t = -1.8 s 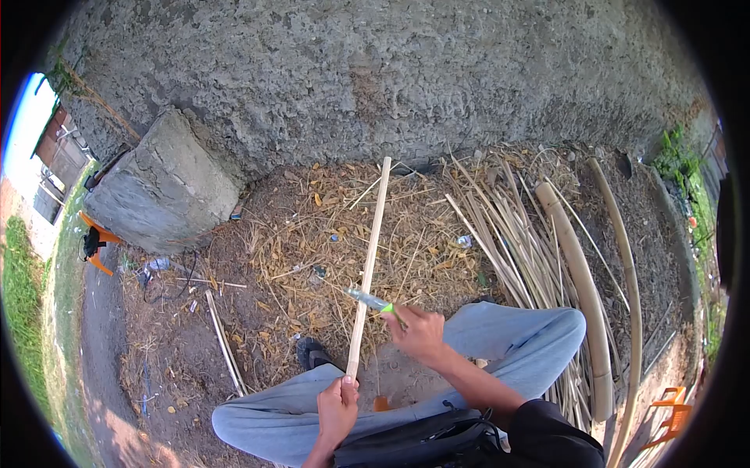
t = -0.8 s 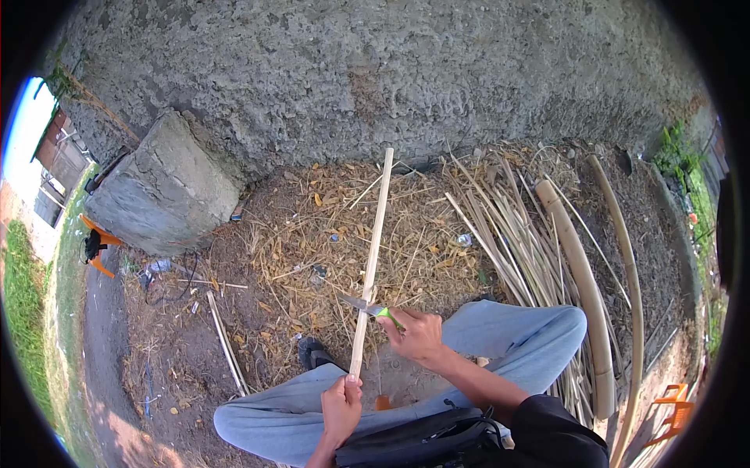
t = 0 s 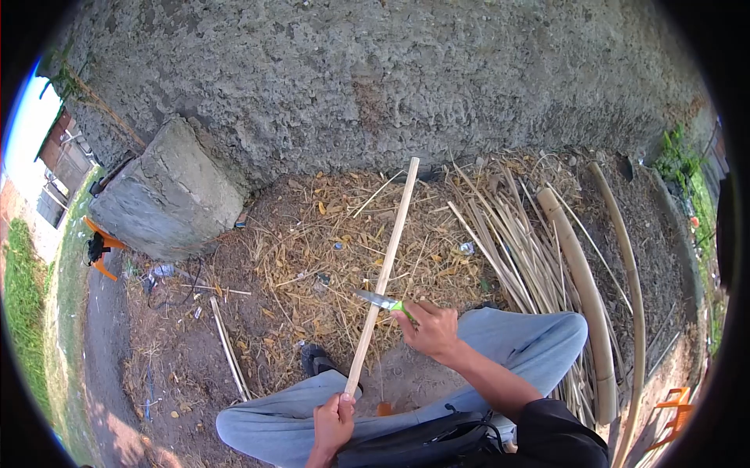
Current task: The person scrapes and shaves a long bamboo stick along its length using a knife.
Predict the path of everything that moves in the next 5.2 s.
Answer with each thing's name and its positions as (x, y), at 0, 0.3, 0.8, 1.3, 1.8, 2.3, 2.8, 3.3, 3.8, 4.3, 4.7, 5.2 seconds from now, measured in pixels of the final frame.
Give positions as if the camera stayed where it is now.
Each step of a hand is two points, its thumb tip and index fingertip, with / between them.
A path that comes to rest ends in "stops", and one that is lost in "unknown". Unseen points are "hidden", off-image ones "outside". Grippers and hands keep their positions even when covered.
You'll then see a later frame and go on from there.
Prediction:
long flat bamboo stick: (383, 278) (388, 293) (386, 317) (397, 331) (395, 338) (363, 331) (400, 290) (392, 287) (399, 284) (402, 282) (398, 283) (395, 286)
green-handled knife: (390, 304) (402, 289) (438, 259) (445, 268) (449, 256) (465, 278) (403, 347) (393, 360) (391, 359) (385, 365) stops
left hand: (347, 395)/(351, 402) (349, 407)/(350, 413) (337, 422)/(336, 432) (334, 434)/(337, 438) (327, 439)/(336, 444) (316, 435)/(325, 444) (370, 391)/(360, 384) (372, 389)/(364, 378) (370, 383)/(371, 370) (371, 381)/(380, 384) stops
right hand: (398, 312)/(406, 306) (410, 292)/(417, 287) (441, 261)/(446, 266) (448, 276)/(453, 274) (452, 263)/(456, 262) (468, 272)/(460, 289) (406, 356)/(413, 349) (398, 367)/(400, 350) (395, 368)/(394, 350) (388, 372)/(399, 370) stops

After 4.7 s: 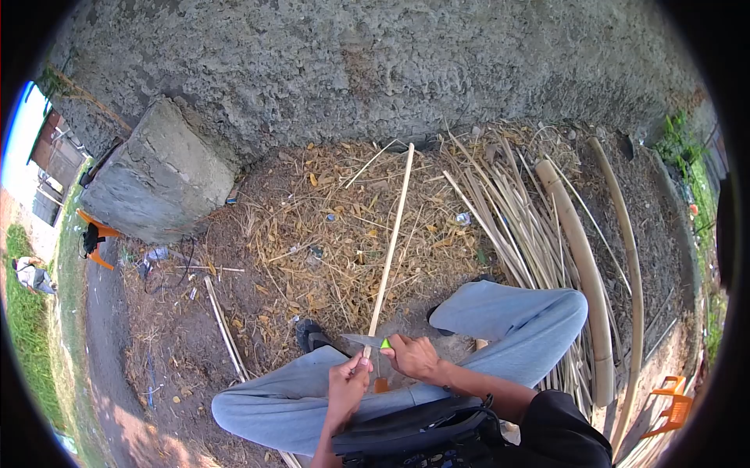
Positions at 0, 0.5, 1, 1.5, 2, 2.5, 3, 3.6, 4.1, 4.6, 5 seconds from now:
long flat bamboo stick: (390, 254) (388, 257) (389, 255) (392, 264) (384, 264) (397, 273) (384, 268) (393, 290) (399, 310) (393, 257) (392, 258)
green-handled knife: (379, 343) (378, 342) (380, 348) (394, 311) (381, 343) (412, 288) (388, 312) (425, 258) (474, 220) (367, 337) (381, 319)
left hand: (366, 359)/(373, 367) (366, 359)/(375, 363) (369, 359)/(375, 371) (370, 365)/(380, 359) (366, 366)/(376, 360) (365, 379)/(375, 374) (365, 370)/(374, 364) (352, 397)/(360, 392) (328, 413)/(337, 423) (351, 361)/(364, 368) (358, 361)/(369, 366)
right hand: (380, 350)/(394, 344) (379, 349)/(394, 345) (383, 355)/(389, 343) (395, 314)/(405, 313) (384, 350)/(392, 340) (410, 296)/(421, 297) (388, 320)/(399, 316) (425, 262)/(433, 267) (470, 217)/(472, 232) (371, 344)/(381, 337) (380, 327)/(392, 324)

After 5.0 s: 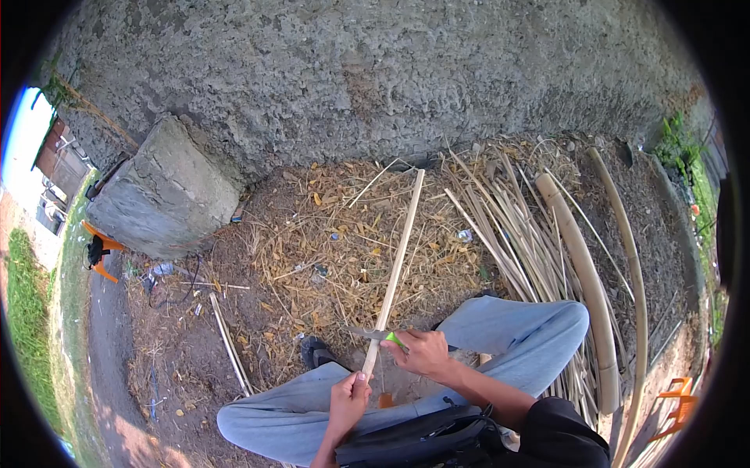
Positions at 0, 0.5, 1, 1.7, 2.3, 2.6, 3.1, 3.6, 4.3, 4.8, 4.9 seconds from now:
long flat bamboo stick: (395, 276) (395, 290) (397, 309) (376, 347) (372, 334) (364, 331) (361, 335) (362, 332) (369, 345) (379, 359) (377, 349)
green-handled knife: (384, 336) (396, 308) (426, 261) (448, 252) (424, 286) (402, 306) (404, 285) (384, 302) (425, 271) (429, 268) (437, 261)
left hand: (363, 376)/(374, 381) (361, 390)/(366, 393) (345, 413)/(348, 415) (316, 444)/(321, 442) (316, 439)/(320, 437) (314, 440)/(319, 441) (315, 438)/(319, 440) (317, 436)/(319, 439) (319, 437)/(322, 442) (319, 446)/(322, 450) (316, 444)/(320, 448)
right hand: (384, 343)/(395, 340) (396, 314)/(407, 315) (425, 266)/(435, 275) (443, 255)/(451, 261) (421, 287)/(422, 293) (404, 314)/(411, 310) (407, 293)/(420, 294) (385, 311)/(403, 304) (435, 287)/(439, 282) (436, 279)/(441, 273) (445, 273)/(448, 267)

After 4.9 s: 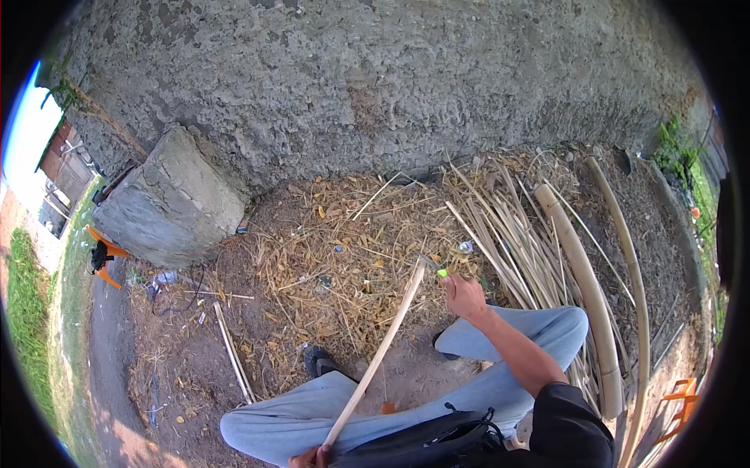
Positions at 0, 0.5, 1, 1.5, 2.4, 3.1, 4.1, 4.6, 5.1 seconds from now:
long flat bamboo stick: (380, 356) (374, 349) (365, 352) (377, 348) (369, 343) (371, 343) (362, 338) (378, 338) (374, 335)
green-handled knife: (438, 270) (419, 294) (461, 255) (413, 293) (415, 287) (416, 272) (398, 279) (426, 249) (448, 253)
right hand: (446, 281)/(449, 276) (428, 305)/(431, 296) (466, 265)/(464, 270) (418, 309)/(422, 303) (424, 296)/(428, 288) (425, 276)/(431, 268) (406, 292)/(412, 284) (427, 263)/(433, 258) (453, 257)/(439, 270)

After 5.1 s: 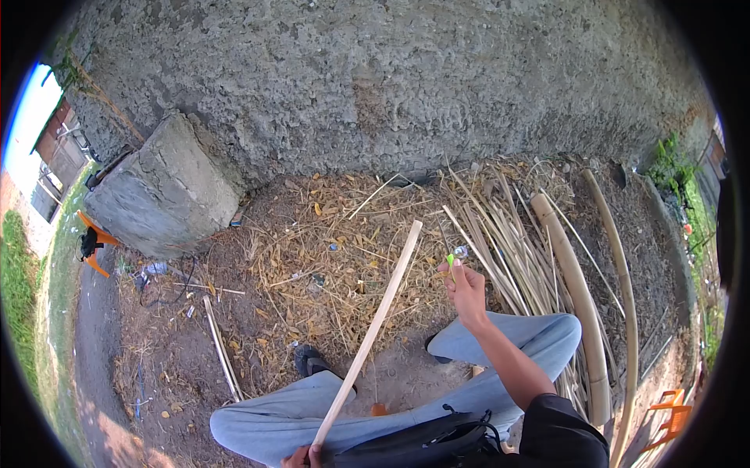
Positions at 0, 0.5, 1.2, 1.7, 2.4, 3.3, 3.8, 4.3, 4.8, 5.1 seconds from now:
long flat bamboo stick: (370, 336) (387, 352) (384, 349) (387, 299) (403, 294) (400, 287) (398, 280) (397, 273) (392, 273) (386, 278)
green-handled knife: (450, 256) (436, 268) (460, 268) (423, 328) (380, 361) (396, 340) (382, 355) (393, 337) (376, 353) (389, 329)
left hand: (313, 448)/(314, 446) (321, 448)/(321, 446) (322, 445)/(324, 446) (342, 409)/(337, 408) (364, 393)/(365, 396) (368, 381)/(370, 383) (368, 382)/(373, 388) (366, 381)/(370, 388) (365, 383)/(369, 389) (361, 386)/(366, 392)
right hand: (456, 261)/(440, 273) (415, 281)/(415, 283) (439, 283)/(438, 281) (419, 337)/(424, 336) (389, 367)/(393, 361) (402, 347)/(408, 338) (391, 362)/(395, 352) (398, 347)/(405, 336) (386, 358)/(391, 346) (388, 350)/(394, 339)

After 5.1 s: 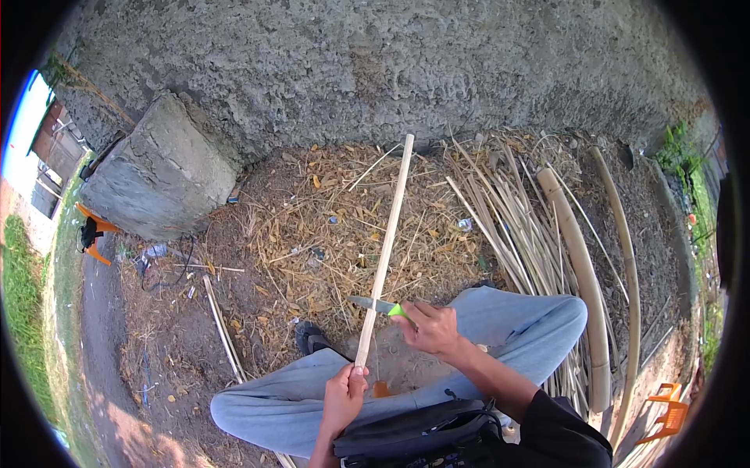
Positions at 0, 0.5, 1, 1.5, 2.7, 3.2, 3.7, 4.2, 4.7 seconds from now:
long flat bamboo stick: (386, 254) (391, 260) (373, 266) (383, 282) (369, 275) (389, 279) (391, 293) (383, 265) (402, 280)
green-handled knife: (389, 309) (382, 328) (387, 310) (429, 276) (372, 369) (403, 317) (429, 267) (375, 340) (404, 293)
left hand: (359, 369)/(365, 375) (356, 374)/(362, 381) (350, 381)/(358, 388) (356, 393)/(365, 400) (356, 382)/(369, 388) (368, 383)/(373, 395) (356, 404)/(363, 409) (353, 374)/(365, 372) (369, 382)/(377, 380)
right hand: (388, 331)/(394, 320) (392, 330)/(398, 318) (389, 329)/(397, 319) (433, 280)/(436, 284) (379, 379)/(388, 369) (399, 330)/(412, 333) (431, 272)/(439, 280) (381, 349)/(395, 347) (407, 301)/(418, 305)

